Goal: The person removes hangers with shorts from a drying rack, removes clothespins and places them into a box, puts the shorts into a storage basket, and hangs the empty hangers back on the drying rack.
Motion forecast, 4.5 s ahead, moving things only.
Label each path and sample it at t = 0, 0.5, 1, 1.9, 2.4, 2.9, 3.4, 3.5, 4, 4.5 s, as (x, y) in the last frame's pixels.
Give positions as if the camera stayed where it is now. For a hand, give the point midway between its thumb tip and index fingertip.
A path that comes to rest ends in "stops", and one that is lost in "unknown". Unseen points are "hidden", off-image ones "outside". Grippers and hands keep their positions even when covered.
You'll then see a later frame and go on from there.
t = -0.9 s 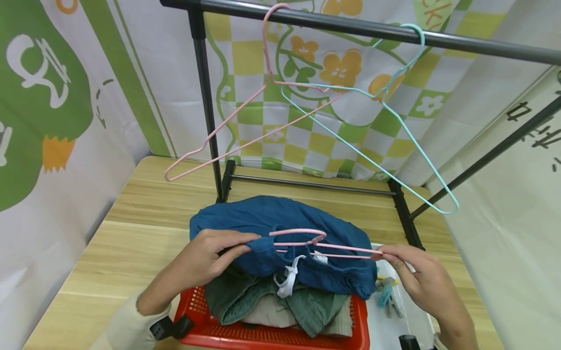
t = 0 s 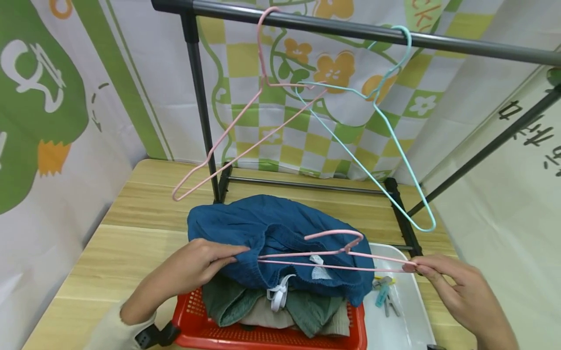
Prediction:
pink wire hanger: (342, 259) (369, 270) (405, 260) (491, 202) (481, 171) (470, 139) (463, 143) (462, 144) (452, 149) (452, 149)
blue shorts: (280, 246) (280, 251) (281, 263) (282, 265) stops
left hand: (247, 254) (244, 264) (243, 280) (241, 295) (237, 304) (239, 301) (238, 300) (237, 297) (231, 243) (241, 214)
right hand: (414, 264) (451, 280) (487, 285) (551, 255) unknown

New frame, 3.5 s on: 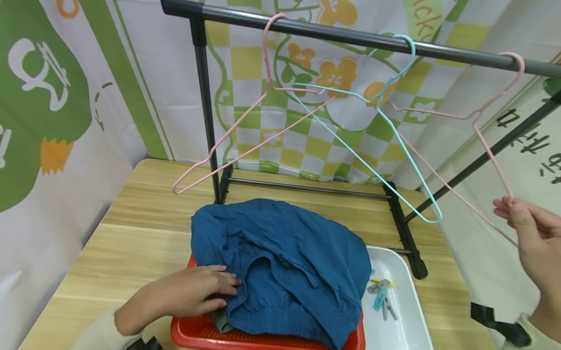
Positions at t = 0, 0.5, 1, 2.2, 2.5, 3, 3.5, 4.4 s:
blue shorts: (281, 269) (281, 269) (282, 268) (283, 262) (283, 261) (281, 256) (277, 260) (277, 279)
left hand: (237, 297) (232, 243) (241, 215) (241, 213) (240, 211) (241, 205) (252, 220) (253, 270)
right hand: (505, 197) (440, 246) (346, 227) (341, 225) (341, 224) (340, 214) (324, 223) (311, 283)

